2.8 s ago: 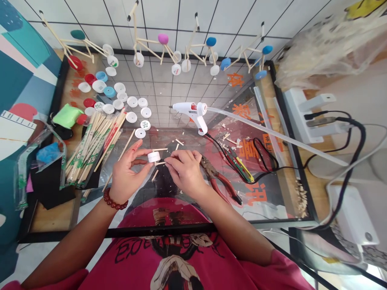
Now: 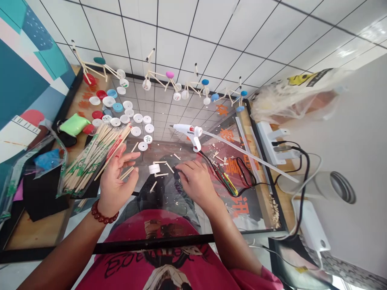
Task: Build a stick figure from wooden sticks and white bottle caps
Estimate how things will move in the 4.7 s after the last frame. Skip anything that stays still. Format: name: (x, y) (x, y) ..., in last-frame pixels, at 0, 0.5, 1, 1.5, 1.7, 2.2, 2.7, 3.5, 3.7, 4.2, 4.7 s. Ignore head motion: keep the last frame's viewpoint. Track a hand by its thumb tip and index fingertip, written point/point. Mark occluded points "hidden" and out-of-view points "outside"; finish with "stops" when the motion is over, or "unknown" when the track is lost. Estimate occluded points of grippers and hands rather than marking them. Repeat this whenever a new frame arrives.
left hand: (139, 168)/(126, 144) (141, 169)/(133, 147) (141, 169)/(133, 146) (141, 170)/(134, 147) (141, 169)/(134, 147) (142, 169)/(135, 146) (148, 176)/(143, 148) stops
right hand: (181, 172)/(175, 169) (179, 174)/(170, 173) (179, 171)/(170, 170) (172, 173)/(169, 174) (174, 171)/(169, 172) (176, 177)/(169, 165) (176, 176)/(168, 165) (175, 173)/(167, 166) (174, 173)/(167, 166) (173, 173)/(167, 166) (181, 172)/(168, 161)

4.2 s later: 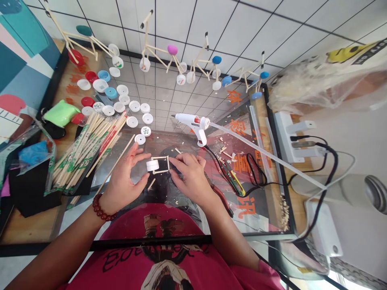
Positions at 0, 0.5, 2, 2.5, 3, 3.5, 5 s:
right hand: (173, 169)/(167, 161) (182, 169)/(167, 156) (185, 171)/(178, 155) (175, 171)/(172, 160) (171, 170)/(167, 160) (171, 172)/(166, 157) (182, 169)/(166, 165)

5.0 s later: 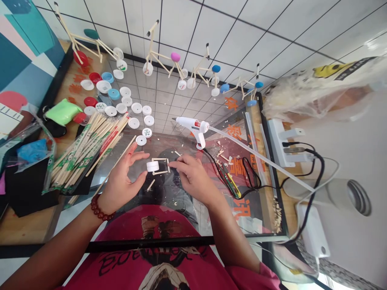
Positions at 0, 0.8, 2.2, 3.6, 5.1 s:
short wooden stick: (168, 165) (167, 164) (169, 165) (176, 162) (176, 162)
left hand: (145, 171)/(137, 141) (146, 171)/(137, 142) (145, 171)/(135, 142) (123, 163)/(89, 129) (97, 166)/(57, 138)
right hand: (181, 170)/(166, 166) (181, 175)/(165, 173) (183, 172)/(169, 167) (169, 185)/(173, 188) (206, 188)/(205, 188)

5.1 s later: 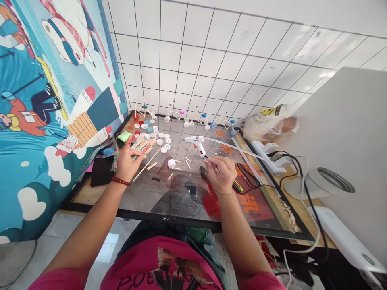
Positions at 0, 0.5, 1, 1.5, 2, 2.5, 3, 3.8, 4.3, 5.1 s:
short wooden stick piece: (152, 166) (152, 166) (152, 166) (152, 166) (152, 166) (152, 166) (154, 166) (175, 174) (184, 167) (164, 183)
long wooden stick: (146, 165) (146, 165) (146, 165) (146, 165) (146, 165) (146, 165) (146, 165) (146, 165) (154, 156) (150, 166)
right hand: (207, 159)/(208, 162) (218, 181)/(223, 183) (216, 195)/(221, 193) (216, 197)/(220, 194) (216, 196)/(220, 196) (216, 196)/(220, 197) (216, 196)/(220, 195) (175, 172)/(174, 175) (183, 165)/(182, 168) (156, 185)/(155, 187)

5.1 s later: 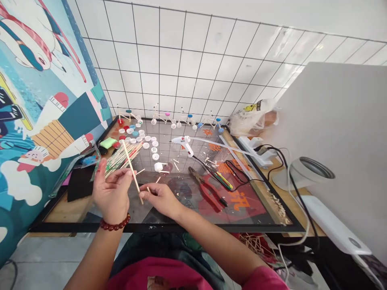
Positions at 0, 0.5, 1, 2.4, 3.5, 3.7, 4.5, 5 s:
short wooden stick piece: (149, 190) (153, 187) (158, 184) (174, 162) stops
long wooden stick: (133, 172) (123, 240) (140, 216) hidden hidden hidden hidden hidden
left hand: (132, 170)/(108, 158) (107, 171)/(85, 150) (159, 192)/(140, 162) (172, 167)/(155, 141) (171, 166)/(155, 141) (172, 167)/(155, 140) (172, 167)/(155, 141) (172, 167)/(156, 143)
right hand: (138, 193)/(138, 195) (151, 198)/(146, 198) (163, 182)/(158, 171) (174, 158)/(174, 163) stops

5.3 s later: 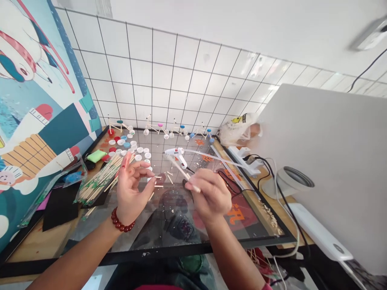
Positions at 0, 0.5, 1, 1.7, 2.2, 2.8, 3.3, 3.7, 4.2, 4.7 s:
short wooden stick piece: (155, 178) (165, 184) (154, 180) (166, 183) (164, 184) (166, 181) (167, 182) stops
long wooden stick: (183, 172) (169, 163) (171, 156) (181, 164) (182, 165) (185, 164) (186, 164) (183, 164) (183, 165) (180, 164)
left hand: (157, 178)/(136, 151) (165, 183)/(153, 166) (157, 178)/(129, 150) (165, 184)/(145, 154) (164, 180)/(154, 166) (166, 183)/(151, 165) (166, 183)/(148, 163) (168, 186)/(154, 165) (168, 186)/(152, 165) (166, 183)/(154, 166)
right hand: (184, 182)/(183, 183) (167, 193)/(162, 199) (168, 184)/(166, 174) (165, 180)/(167, 186) (170, 176)/(172, 180) (169, 175)/(172, 180) (167, 177)/(168, 184) (164, 179)/(167, 186) stops

